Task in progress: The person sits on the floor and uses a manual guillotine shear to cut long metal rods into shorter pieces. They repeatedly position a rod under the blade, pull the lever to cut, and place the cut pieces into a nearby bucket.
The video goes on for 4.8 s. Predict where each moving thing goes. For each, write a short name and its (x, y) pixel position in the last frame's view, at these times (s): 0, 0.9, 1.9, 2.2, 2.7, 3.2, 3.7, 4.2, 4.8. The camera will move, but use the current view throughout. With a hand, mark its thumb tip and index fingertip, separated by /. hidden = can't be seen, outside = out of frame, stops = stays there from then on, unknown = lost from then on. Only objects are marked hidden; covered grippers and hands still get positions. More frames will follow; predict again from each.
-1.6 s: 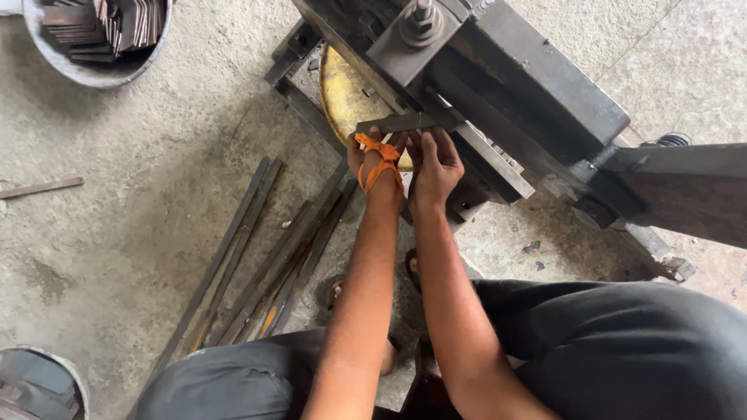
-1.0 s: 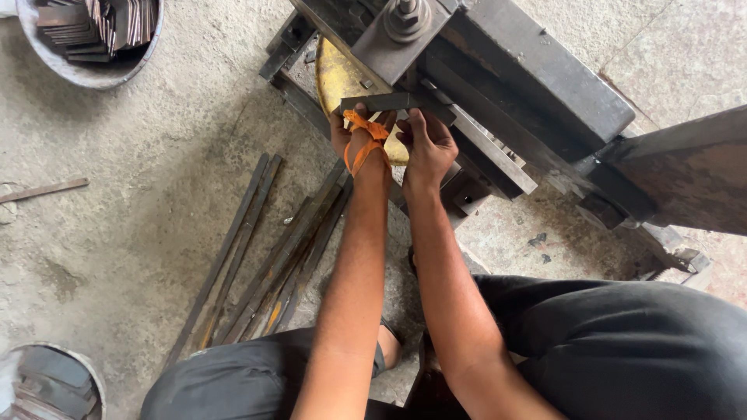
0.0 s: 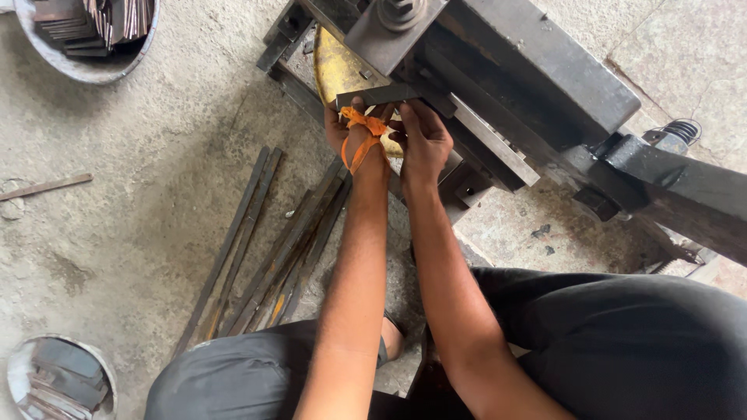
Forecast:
short flat metal strip: (381, 94) (420, 136) (412, 120) (413, 119) (414, 120) (430, 126) (444, 120) (431, 94) (429, 96)
left hand: (355, 93)/(337, 87) (395, 147)/(394, 137) (397, 117)/(397, 110) (395, 119)/(396, 112) (400, 126)/(396, 120) (406, 136)/(402, 129) (416, 120)/(413, 114) (408, 87)/(410, 93) (409, 88)/(411, 95)
right hand: (405, 108)/(407, 102) (443, 135)/(432, 123) (432, 116)/(428, 106) (431, 118)/(426, 107) (421, 127)/(425, 115) (431, 134)/(436, 129) (440, 125)/(434, 128) (431, 127)/(433, 109) (431, 127)/(435, 109)

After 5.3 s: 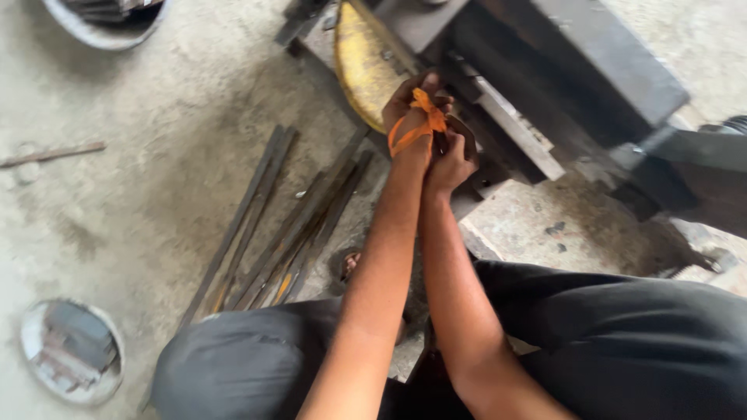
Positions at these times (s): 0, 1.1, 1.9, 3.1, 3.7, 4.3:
long flat metal bar: (294, 222) (300, 239) (250, 208) (233, 112) (218, 102) (223, 105)
left hand: (434, 70)/(436, 66) (271, 223)/(269, 227) (199, 164)/(206, 155) (273, 95)/(245, 82) (252, 91)/(222, 80) (254, 96)/(227, 89)
right hand: (457, 130)/(452, 114) (406, 107)/(398, 110) (464, 87)/(443, 99) (460, 88)/(446, 95) (420, 90)/(415, 86) (416, 87)/(412, 87)

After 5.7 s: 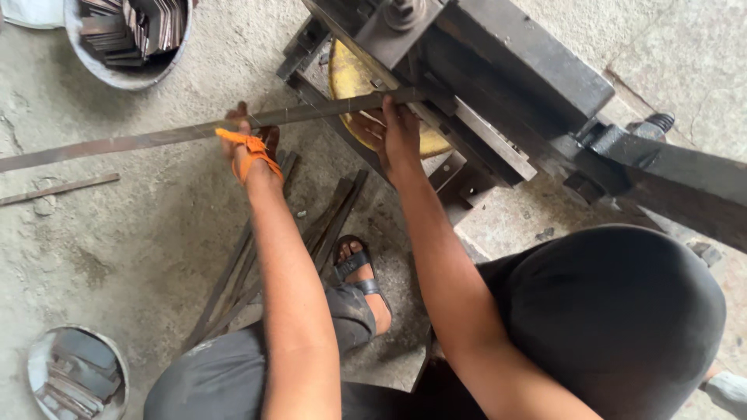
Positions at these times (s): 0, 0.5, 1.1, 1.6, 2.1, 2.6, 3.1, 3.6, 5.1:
long flat metal bar: (208, 131) (224, 151) (304, 239) (305, 254) (306, 245) (305, 250) (306, 251) (303, 253) (228, 113)
left hand: (242, 119)/(226, 109) (284, 135)/(271, 136) (332, 214)/(321, 221) (343, 219)/(338, 224) (351, 217)/(348, 225) (350, 216)/(348, 227) (349, 217)/(344, 228) (346, 216)/(338, 221) (312, 110)/(291, 114)
right hand: (389, 99)/(378, 99) (390, 106)/(378, 104) (420, 133)/(408, 135) (430, 121)/(417, 127) (436, 107)/(422, 118) (430, 106)/(418, 111) (428, 104)/(415, 111) (425, 102)/(412, 113) (420, 118)/(421, 110)

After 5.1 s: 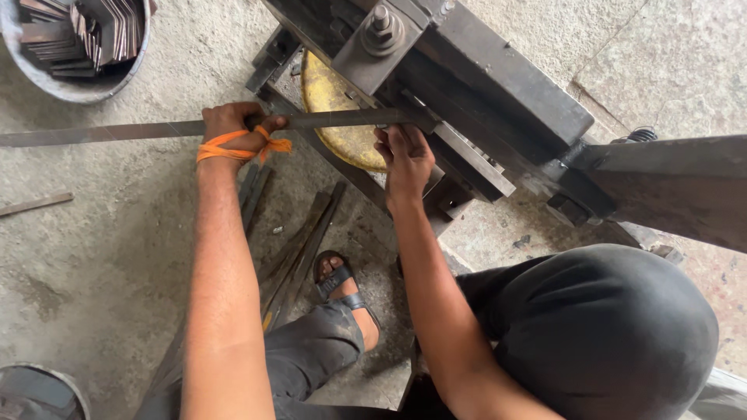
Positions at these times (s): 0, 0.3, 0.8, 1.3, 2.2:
long flat metal bar: (193, 128) (193, 138) (190, 138) (176, 128) (161, 137)
left hand: (285, 123)/(262, 128) (281, 126)/(261, 132) (280, 128)/(260, 134) (269, 120)/(253, 127) (237, 134)/(211, 137)
right hand: (396, 131)/(398, 122) (388, 120)/(389, 117) (386, 121)/(389, 117) (386, 118)/(390, 113) (369, 113)/(363, 115)

